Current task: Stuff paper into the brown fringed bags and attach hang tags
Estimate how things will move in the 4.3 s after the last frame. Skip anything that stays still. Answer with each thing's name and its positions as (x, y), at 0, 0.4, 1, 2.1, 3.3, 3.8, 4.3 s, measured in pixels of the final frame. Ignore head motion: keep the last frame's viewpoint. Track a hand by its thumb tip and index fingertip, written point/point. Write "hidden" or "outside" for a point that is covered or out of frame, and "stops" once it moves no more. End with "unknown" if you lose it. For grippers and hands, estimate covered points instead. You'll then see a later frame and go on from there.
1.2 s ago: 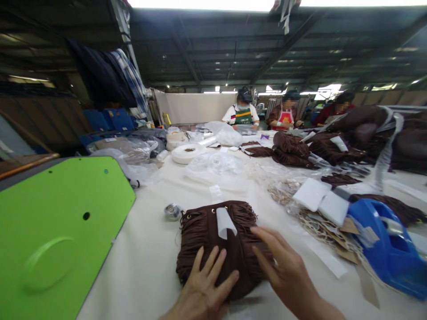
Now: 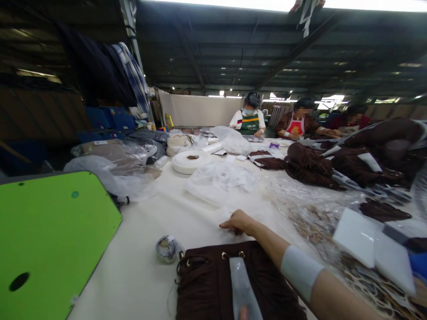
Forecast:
brown fringed bag: hidden hidden (236, 302) outside outside outside outside
translucent white wrapping strip: (242, 283) (239, 264) (246, 294) outside outside outside outside
right hand: (222, 218)/(225, 221) (220, 185)/(224, 190) outside outside unknown

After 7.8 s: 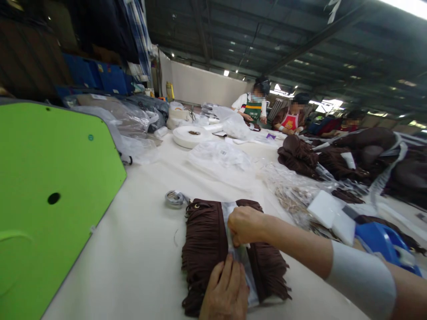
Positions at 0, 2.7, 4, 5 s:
brown fringed bag: (230, 251) (288, 251) (222, 229) (222, 226)
hang tag with white string: hidden (337, 230) (232, 222) hidden
coiled strap wrapped in plastic: (176, 199) (176, 199) (185, 199) (170, 209)
left hand: (244, 284)/(244, 269) (299, 234)/(290, 223) (194, 207)/(189, 215) (190, 209)/(187, 222)
right hand: (237, 241)/(236, 236) (371, 200)/(362, 204) (199, 203)/(200, 210) (199, 206)/(201, 214)

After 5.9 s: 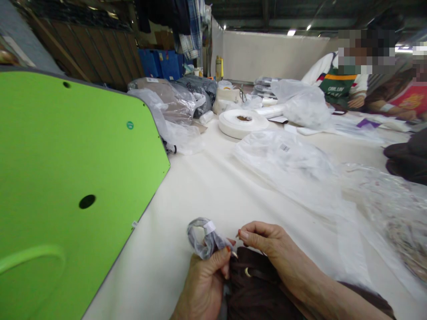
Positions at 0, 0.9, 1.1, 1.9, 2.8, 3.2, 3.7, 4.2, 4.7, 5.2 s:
brown fringed bag: (284, 298) (279, 300) (279, 301) (274, 304) (265, 306) (262, 303) (259, 298) (258, 295) (256, 280) (257, 278)
coiled strap wrapped in plastic: (205, 238) (205, 236) (206, 235) (206, 236) (203, 236) (206, 233) (212, 235) (213, 234) (209, 235) (208, 235)
left hand: (231, 246)/(230, 246) (231, 246)/(226, 256) (233, 245)/(228, 254) (232, 247)/(226, 259) (231, 247)/(225, 256) (229, 240)/(222, 253) (233, 241)/(228, 254) (234, 240)/(230, 253) (228, 244)/(228, 257) (227, 239)/(236, 248)
right hand: (238, 230)/(239, 242) (237, 246)/(240, 253) (236, 243)/(237, 252) (235, 246)/(241, 257) (235, 254)/(233, 264) (234, 256)/(233, 269) (234, 254)/(237, 262) (238, 262)/(239, 264) (241, 248)/(243, 253) (245, 248)/(243, 261)

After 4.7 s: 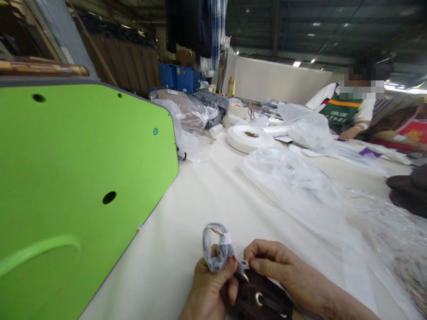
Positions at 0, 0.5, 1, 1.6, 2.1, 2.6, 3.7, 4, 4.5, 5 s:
brown fringed bag: (264, 300) (263, 302) (264, 303) (263, 307) (275, 318) (282, 316) outside outside outside outside
coiled strap wrapped in plastic: (218, 246) (217, 246) (217, 242) (220, 242) (219, 244) (215, 251) (213, 259) stops
left hand: (237, 257)/(233, 272) (236, 252)/(242, 263) (234, 251)/(242, 267) (237, 250)/(235, 271) (234, 276)/(232, 267) (225, 284)/(234, 283) (208, 282)/(210, 293) (216, 288)/(216, 266) (220, 283)/(221, 284) (201, 286)/(201, 280)
right hand: (249, 263)/(249, 270) (252, 264)/(249, 278) (255, 273)/(243, 287) (247, 271)/(246, 293) (242, 278)/(235, 284) (241, 279)/(232, 281) (223, 278)/(217, 285) (223, 282)/(221, 288) (225, 287)/(225, 293) (249, 281)/(238, 263)

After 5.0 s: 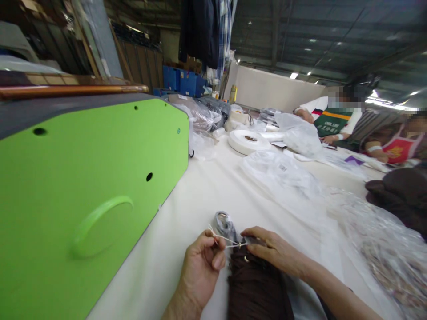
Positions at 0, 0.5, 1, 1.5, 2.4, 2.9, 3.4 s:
brown fringed bag: (277, 289) (277, 289) (277, 289) (277, 289) (277, 289) (278, 303) (268, 301)
hang tag with white string: hidden (280, 253) (283, 294) (278, 300) (228, 276) (198, 266) (208, 233)
left hand: (215, 242)/(214, 241) (236, 252)/(229, 255) (232, 250)/(226, 255) (233, 258)/(229, 254) outside/(245, 297) (199, 272)/(201, 265) (214, 228)/(205, 230)
right hand: (249, 245)/(240, 236) (258, 243)/(256, 239) (265, 266)/(272, 265) (266, 282)/(277, 279) (232, 271)/(238, 271) (255, 255)/(247, 251) (252, 249)/(246, 253)

